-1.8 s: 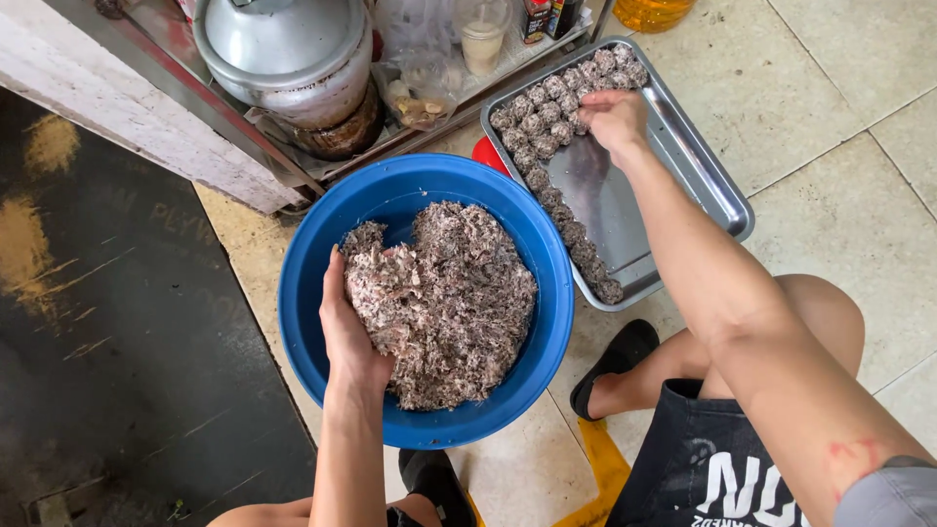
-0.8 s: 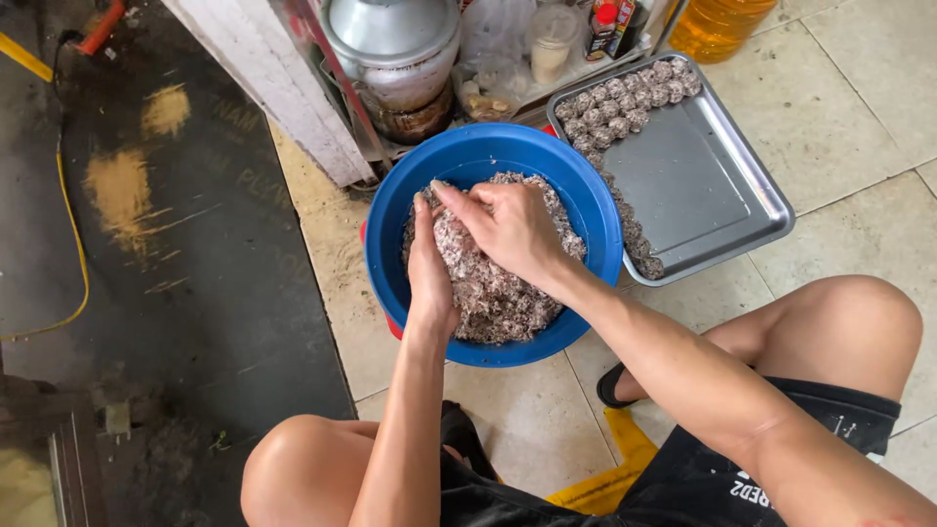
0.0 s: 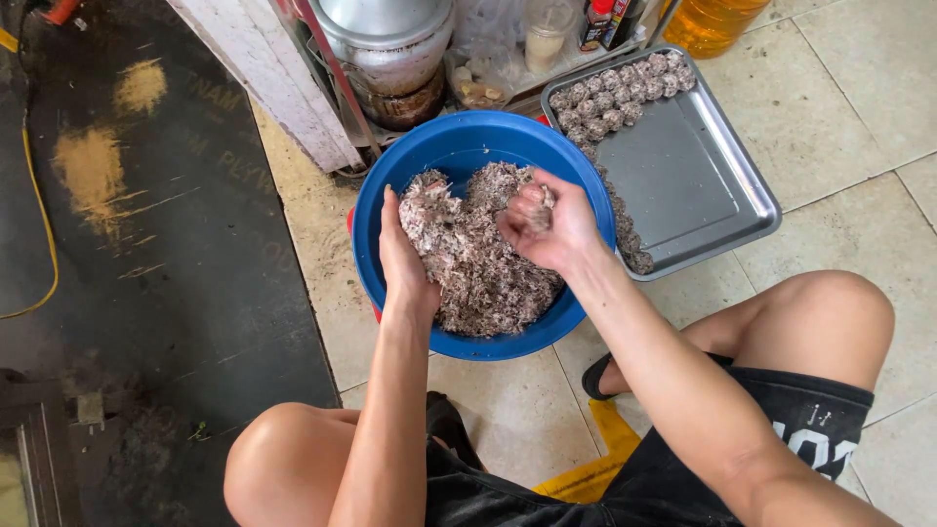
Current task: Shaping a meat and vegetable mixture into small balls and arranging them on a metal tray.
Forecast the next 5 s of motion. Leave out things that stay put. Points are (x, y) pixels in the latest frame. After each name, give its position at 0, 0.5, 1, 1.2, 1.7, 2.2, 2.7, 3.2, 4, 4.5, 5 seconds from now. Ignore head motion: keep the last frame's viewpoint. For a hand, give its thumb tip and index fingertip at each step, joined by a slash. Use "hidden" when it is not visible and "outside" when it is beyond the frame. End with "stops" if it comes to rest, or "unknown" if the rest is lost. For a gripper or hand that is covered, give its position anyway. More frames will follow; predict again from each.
handful of meat mixture: (429, 220) (434, 218) (428, 216) (426, 216) (423, 219) (426, 218) (434, 222) (433, 221) (449, 207) (470, 217) (449, 209)
speckled meatball: (539, 209) (516, 218) (522, 224) (507, 206) (530, 218) (520, 217) (543, 185) (641, 124) (647, 110) (643, 102) (643, 102)
left hand: (390, 190)/(439, 176) (392, 188)/(442, 174) (384, 186)/(438, 174) (384, 187)/(435, 173) (381, 189)/(433, 176) (389, 185)/(439, 171) (403, 183)/(449, 171) (399, 187)/(445, 177) (422, 174)/(464, 173) (436, 164)/(448, 165) (422, 175)/(456, 168)
right hand: (537, 166)/(537, 190) (520, 166)/(509, 189) (528, 175)/(525, 202) (526, 173)/(505, 189) (526, 171)/(525, 197) (519, 164)/(515, 196) (548, 153)/(533, 170) (654, 103)/(630, 114) (645, 102)/(655, 97) (478, 220)/(468, 211) (442, 170)/(464, 167)

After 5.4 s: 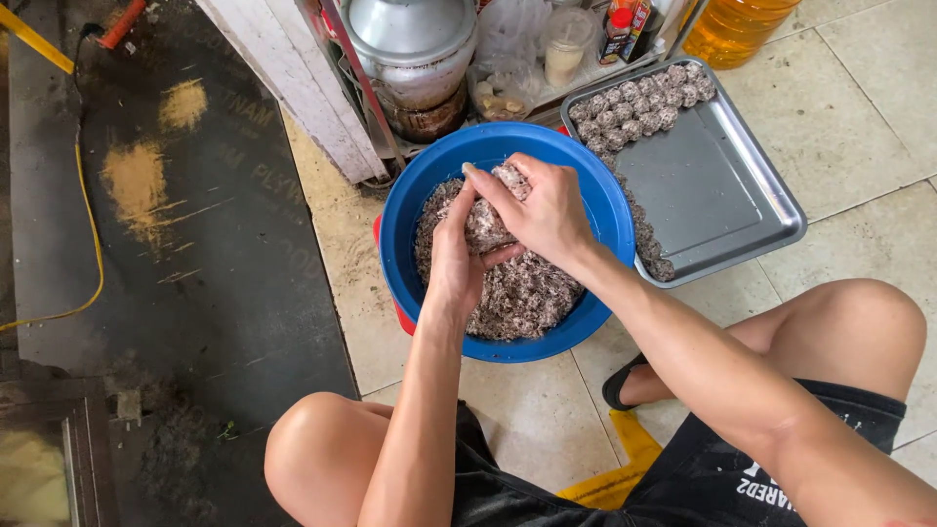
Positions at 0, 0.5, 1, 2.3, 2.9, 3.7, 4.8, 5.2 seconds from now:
handful of meat mixture: (489, 215) (493, 218) (463, 210) (471, 217) (453, 215) (448, 212) (446, 211) (452, 225)
speckled meatball: hidden hidden (499, 175) (506, 188) (551, 209) (540, 205) (550, 212) (539, 225)
left hand: (462, 186)/(490, 174) (468, 188)/(490, 170) (491, 200)/(492, 180) (513, 215)/(510, 204) (487, 200)/(486, 189) (480, 197)/(482, 188) (477, 204)/(477, 190) (482, 211)/(480, 197)
right hand: (477, 174)/(501, 186) (480, 171)/(497, 186) (495, 162)/(484, 162) (495, 167)/(495, 186) (553, 154)/(562, 194) (554, 180)/(538, 185) (549, 166)/(549, 180) (529, 186)/(523, 193)

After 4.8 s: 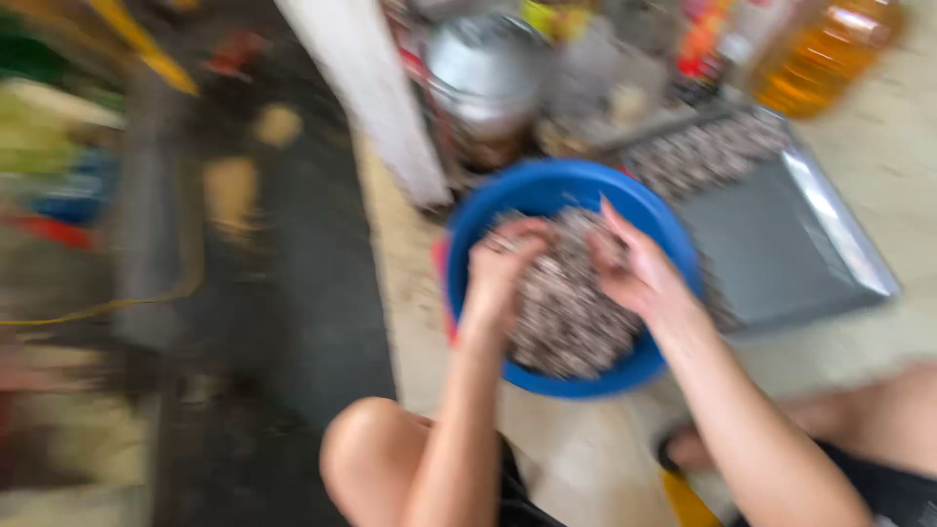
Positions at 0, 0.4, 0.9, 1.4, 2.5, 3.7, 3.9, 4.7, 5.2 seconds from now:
handful of meat mixture: (512, 246) (517, 260) (512, 263) (522, 260) (547, 257) (547, 253) (542, 266) (522, 252) (524, 251)
speckled meatball: (612, 255) (600, 266) (606, 250) (632, 237) (757, 167) stops
speckled meatball: hidden hidden hidden hidden hidden hidden hidden (628, 243) (603, 263)
left hand: (543, 242)/(543, 229) (547, 249)/(546, 235) (545, 248)/(543, 239) (552, 249)/(557, 240) (548, 223)/(551, 217) (518, 235)/(545, 231) (519, 237)/(545, 231) (493, 230)/(514, 223) (496, 227)/(516, 219)
right hand: (614, 210)/(612, 224) (591, 227)/(585, 234) (612, 245)/(595, 244) (645, 207)/(630, 217) (766, 148)/(756, 158) (541, 227)/(559, 225) (532, 227)/(550, 241) (625, 201)/(632, 233) (613, 218)/(604, 236)

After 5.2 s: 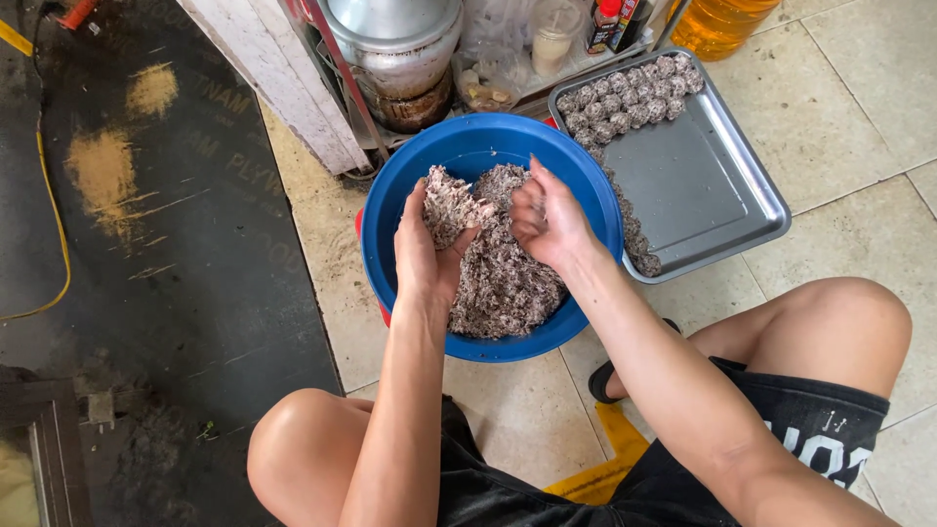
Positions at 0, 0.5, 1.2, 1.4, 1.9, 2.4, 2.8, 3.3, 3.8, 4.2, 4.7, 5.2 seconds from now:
handful of meat mixture: (451, 209) (449, 207) (450, 206) (449, 209) (457, 203) (464, 204) (466, 193) (469, 217) (465, 226) (451, 224) (445, 219) (441, 215)
speckled meatball: (533, 214) (539, 208) (584, 180) (683, 126) (695, 105) (693, 102) (684, 104) stops
speckled meatball: hidden hidden hidden hidden hidden hidden hidden hidden hidden (540, 201) (524, 216) (529, 222)
left hand: (417, 185)/(440, 176) (415, 185)/(436, 174) (423, 183)/(445, 172) (422, 183)/(443, 172) (436, 175)/(452, 170) (443, 177)/(464, 172) (440, 171)/(462, 162) (436, 193)/(473, 203) (431, 187)/(469, 198) (400, 187)/(442, 183) (399, 184)/(446, 183) (392, 181)/(442, 184)
right hand: (541, 167)/(533, 186) (545, 159)/(541, 193) (597, 140)/(585, 162) (697, 104)/(679, 105) (694, 98)/(692, 94) (695, 94)/(701, 89) (495, 183)/(490, 177) (452, 196)/(477, 206) (458, 186)/(478, 211) (542, 153)/(538, 182) (528, 165)/(524, 194) (526, 165)/(537, 201)

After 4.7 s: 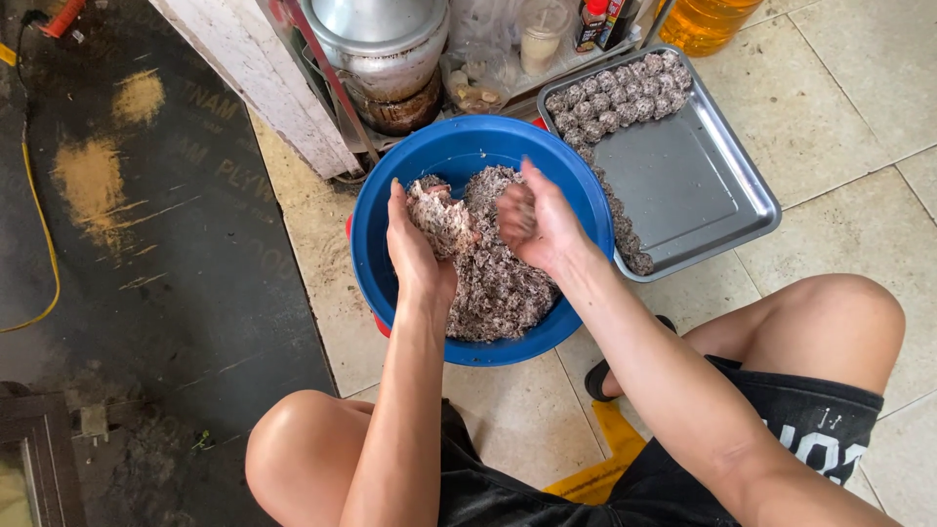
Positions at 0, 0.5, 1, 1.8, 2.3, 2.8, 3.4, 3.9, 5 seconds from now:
handful of meat mixture: (439, 220) (435, 216) (467, 232) (469, 239) (445, 231) (438, 223) (439, 223) (450, 211) (459, 212)
speckled meatball: (518, 215) (524, 221) (516, 199) (544, 186) (545, 219) (544, 210) (632, 159) (690, 100) (690, 94)
left hand: (391, 185)/(439, 184) (385, 183)/(435, 185) (390, 177)/(456, 167) (404, 177)/(441, 168) (375, 169)/(458, 173) (365, 169)/(445, 167) (379, 168)/(452, 169) (399, 159)/(458, 169) (405, 185)/(458, 184)
right hand: (521, 164)/(518, 193) (519, 164)/(531, 200) (475, 192)/(464, 183) (535, 150)/(520, 158) (554, 161)/(551, 199) (556, 163)/(543, 190) (639, 121)/(629, 144) (691, 108)/(696, 82) (456, 184)/(457, 190)

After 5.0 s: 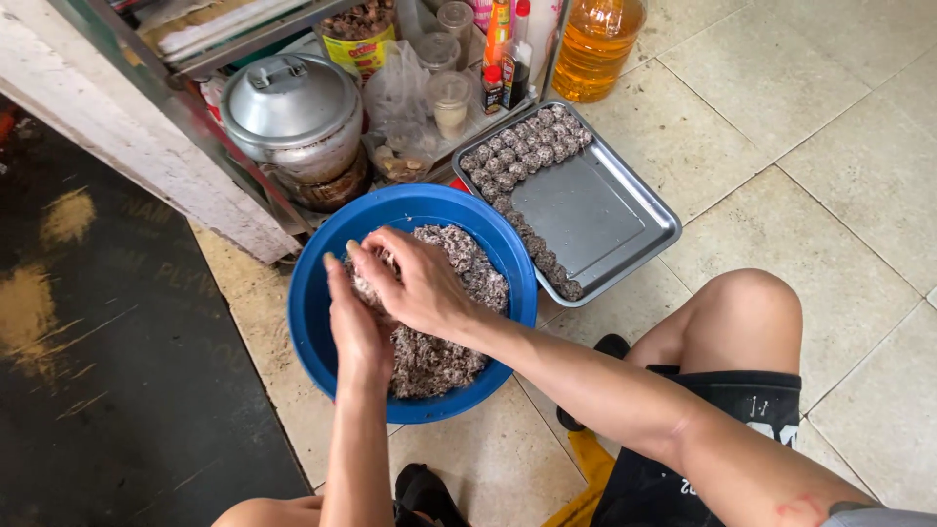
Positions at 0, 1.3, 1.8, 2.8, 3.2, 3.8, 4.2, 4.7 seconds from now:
handful of meat mixture: (375, 281) (364, 292) (360, 291) (351, 289) (347, 287) (353, 280) (356, 277) (365, 280)
speckled meatball: hidden (420, 269) (417, 276) (445, 278) (526, 220) (522, 201) (506, 197) (496, 196)
left hand: (321, 266)/(375, 255) (310, 264)/(368, 260) (307, 266)/(368, 262) (304, 262)/(364, 256) (302, 266)/(355, 252) (312, 259)/(368, 249) (315, 258)/(365, 244) (323, 247)/(381, 252)
right hand: (358, 260)/(366, 263) (416, 228)/(407, 237) (421, 242)/(407, 253) (436, 235)/(447, 262) (524, 182)/(526, 204) (519, 167)/(516, 184) (508, 195)/(509, 179) (368, 243)/(370, 239)

